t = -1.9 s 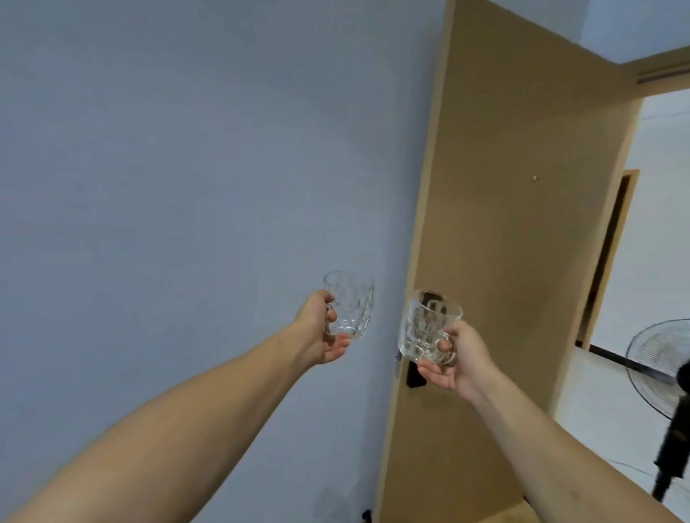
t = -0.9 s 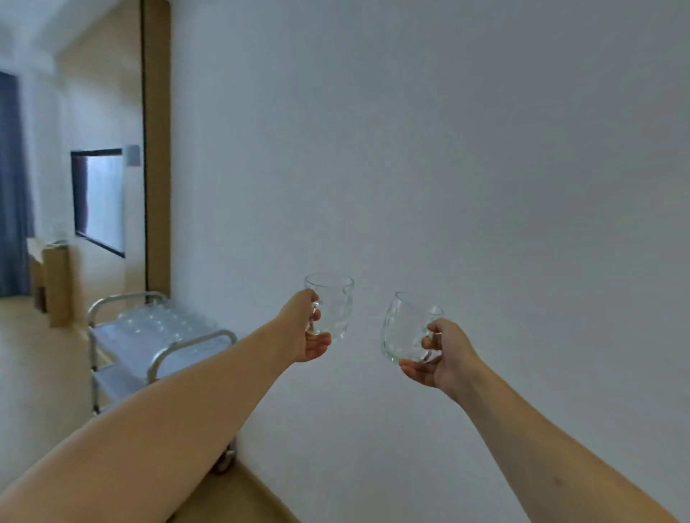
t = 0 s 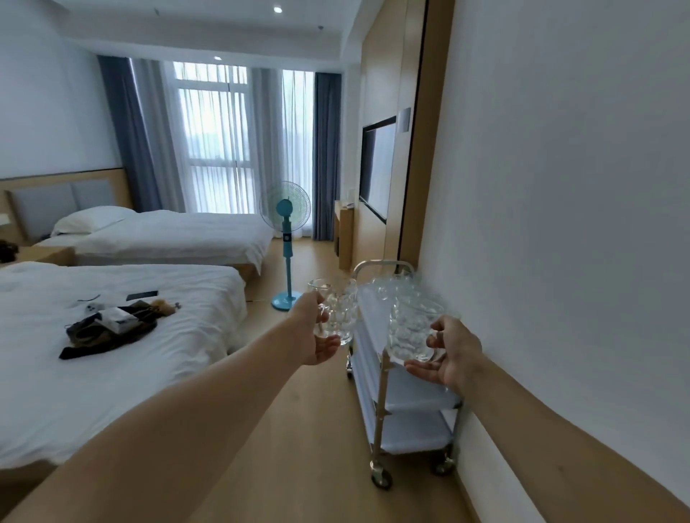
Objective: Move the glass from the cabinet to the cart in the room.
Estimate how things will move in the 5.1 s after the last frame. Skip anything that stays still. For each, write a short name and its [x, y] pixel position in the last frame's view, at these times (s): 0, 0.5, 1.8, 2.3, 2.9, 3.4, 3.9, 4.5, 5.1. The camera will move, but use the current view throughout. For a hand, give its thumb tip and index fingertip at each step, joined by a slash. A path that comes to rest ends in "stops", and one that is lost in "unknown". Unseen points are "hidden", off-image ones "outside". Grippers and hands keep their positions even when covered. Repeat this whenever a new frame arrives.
clear glass mug: [334, 311] [307, 310] [340, 284] [355, 290] [372, 289] [381, 292] [387, 291] [386, 289] [377, 275]
clear glass mug: [415, 329] [359, 325] [365, 305] [375, 309] [381, 302] [388, 305] [393, 305] [392, 303] [380, 281]
left hand: [328, 303]/[331, 320] [300, 300]/[303, 308] [338, 278]/[338, 285] [355, 288]/[353, 294] [368, 297]/[368, 300] [374, 300]/[375, 304] [380, 300]/[382, 302] [382, 297]/[381, 301] [373, 282]/[376, 286]
right hand: [430, 329]/[425, 338] [360, 317]/[354, 324] [365, 298]/[362, 302] [377, 306]/[372, 308] [378, 310]/[372, 311] [381, 314]/[375, 316] [384, 312]/[378, 313] [385, 307]/[387, 316] [369, 285]/[376, 294]

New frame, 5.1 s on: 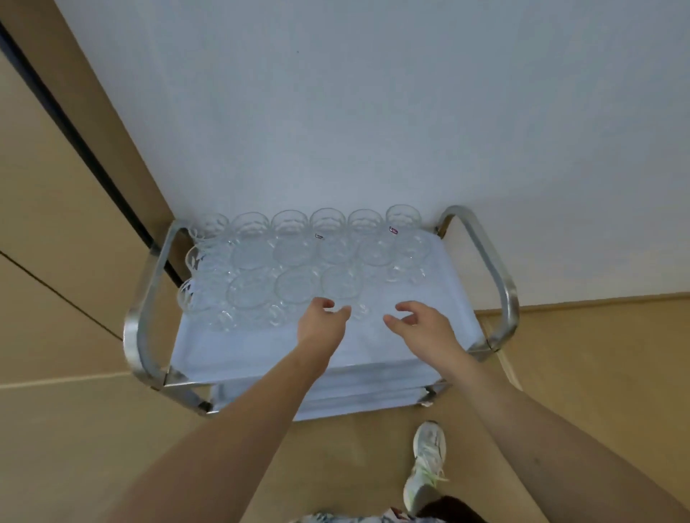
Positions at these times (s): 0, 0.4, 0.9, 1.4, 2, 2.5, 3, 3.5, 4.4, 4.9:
left hand: [347, 304]/[333, 303] [500, 274]/[479, 257] outside outside outside outside outside outside outside outside
right hand: [385, 313]/[396, 306] [519, 303]/[536, 279] outside outside outside outside outside outside outside outside

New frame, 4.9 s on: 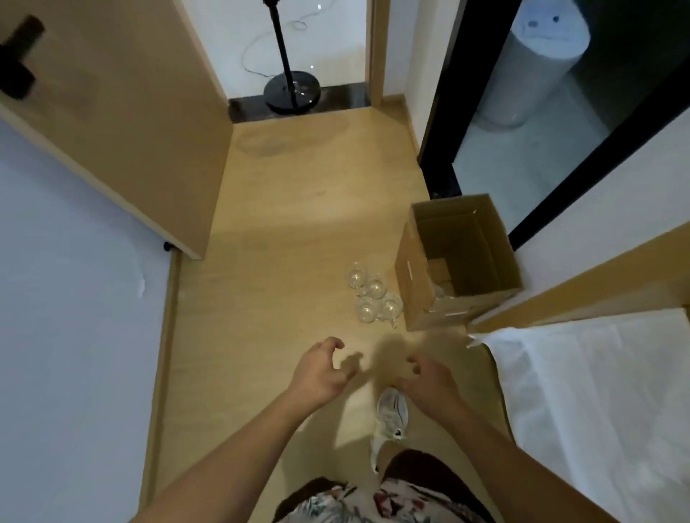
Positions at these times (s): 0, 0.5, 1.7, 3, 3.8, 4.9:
clear glass mug: [367, 311] [367, 311] [367, 312] [226, 9] outside hidden
clear glass mug: [389, 308] [389, 308] [394, 308] outside [44, 36] hidden
left hand: [356, 363]/[341, 347] [375, 323]/[365, 323] [382, 312]/[390, 318] outside outside unknown
right hand: [393, 378]/[404, 360] [404, 336]/[413, 334] [382, 321]/[381, 325] outside [70, 14]/[110, 23] unknown

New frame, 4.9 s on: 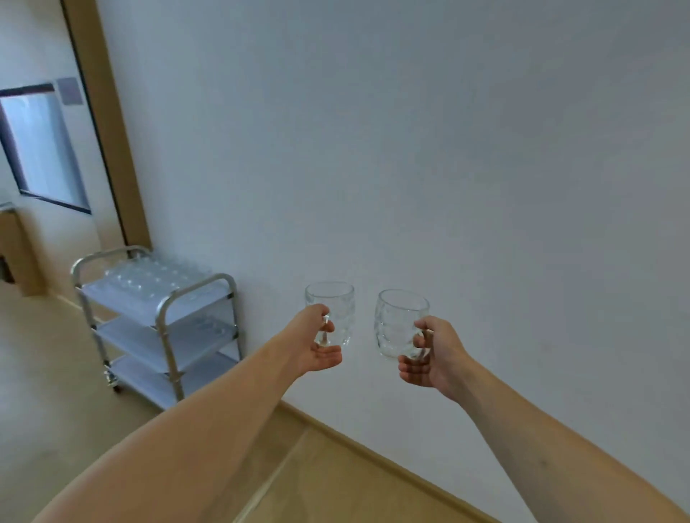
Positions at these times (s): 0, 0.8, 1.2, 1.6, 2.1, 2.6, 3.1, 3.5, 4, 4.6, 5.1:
clear glass mug: [331, 313] [139, 301] [110, 308] [80, 300] [65, 298] [94, 289] [117, 288] [131, 288] [146, 285] [149, 289] [137, 273]
clear glass mug: [401, 324] [199, 289] [171, 292] [127, 294] [106, 296] [129, 288] [145, 284] [152, 283] [154, 288] [157, 288] [147, 280]
left hand: [329, 315]/[333, 332] [138, 298]/[146, 309] [109, 303]/[118, 310] [75, 295]/[82, 304] [63, 294]/[63, 302] [93, 287]/[92, 295] [116, 291]/[115, 295] [128, 298]/[127, 298] [141, 296]/[144, 297] [146, 296]/[145, 305] [134, 281]/[138, 283]
right hand: [413, 328]/[420, 345] [207, 284]/[211, 294] [175, 286]/[178, 295] [131, 287]/[129, 297] [111, 291]/[106, 297] [128, 285]/[125, 292] [148, 288]/[142, 290] [153, 291]/[144, 295] [150, 299]/[142, 305] [149, 297]/[148, 306] [144, 286]/[155, 293]

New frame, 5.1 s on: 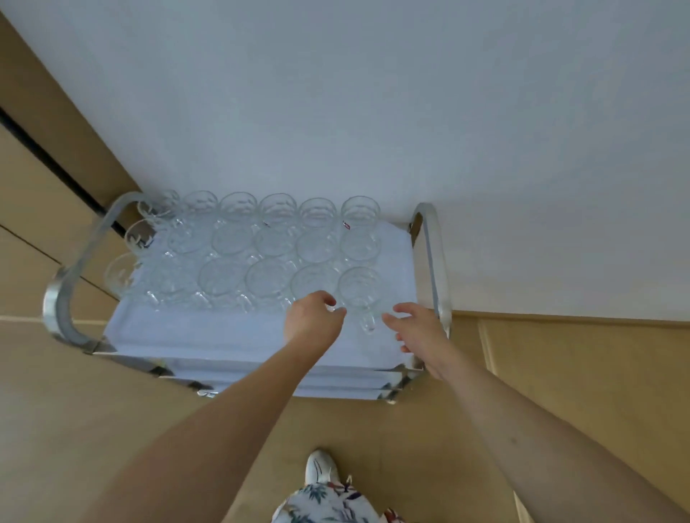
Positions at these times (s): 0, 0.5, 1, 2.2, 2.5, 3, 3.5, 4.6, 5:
left hand: [341, 307]/[333, 300] [617, 332]/[599, 296] outside outside outside outside outside outside outside
right hand: [383, 311]/[393, 306] [641, 358]/[648, 329] outside outside outside outside outside outside outside

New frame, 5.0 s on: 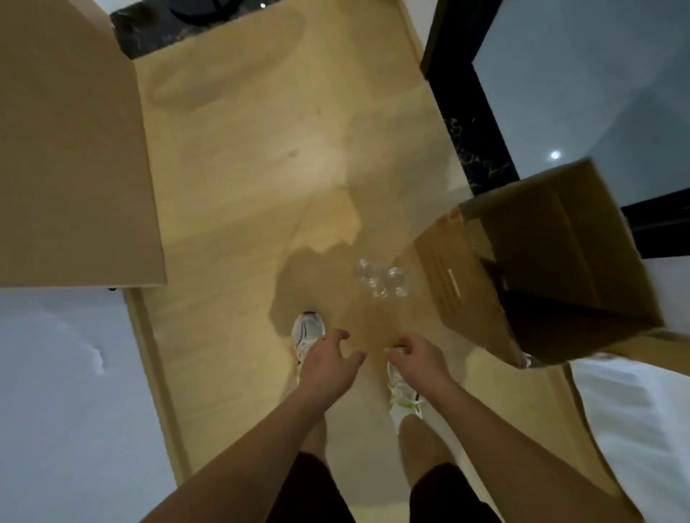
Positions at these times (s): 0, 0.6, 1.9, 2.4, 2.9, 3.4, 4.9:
clear glass mug: [368, 271] [368, 271] [335, 198] hidden hidden hidden hidden
clear glass mug: [398, 281] [398, 281] [403, 218] hidden hidden hidden hidden
left hand: [365, 349]/[350, 334] [371, 298]/[365, 297] [336, 200]/[338, 209] unknown
right hand: [381, 348]/[392, 343] [377, 301]/[379, 300] [399, 212]/[394, 229] unknown

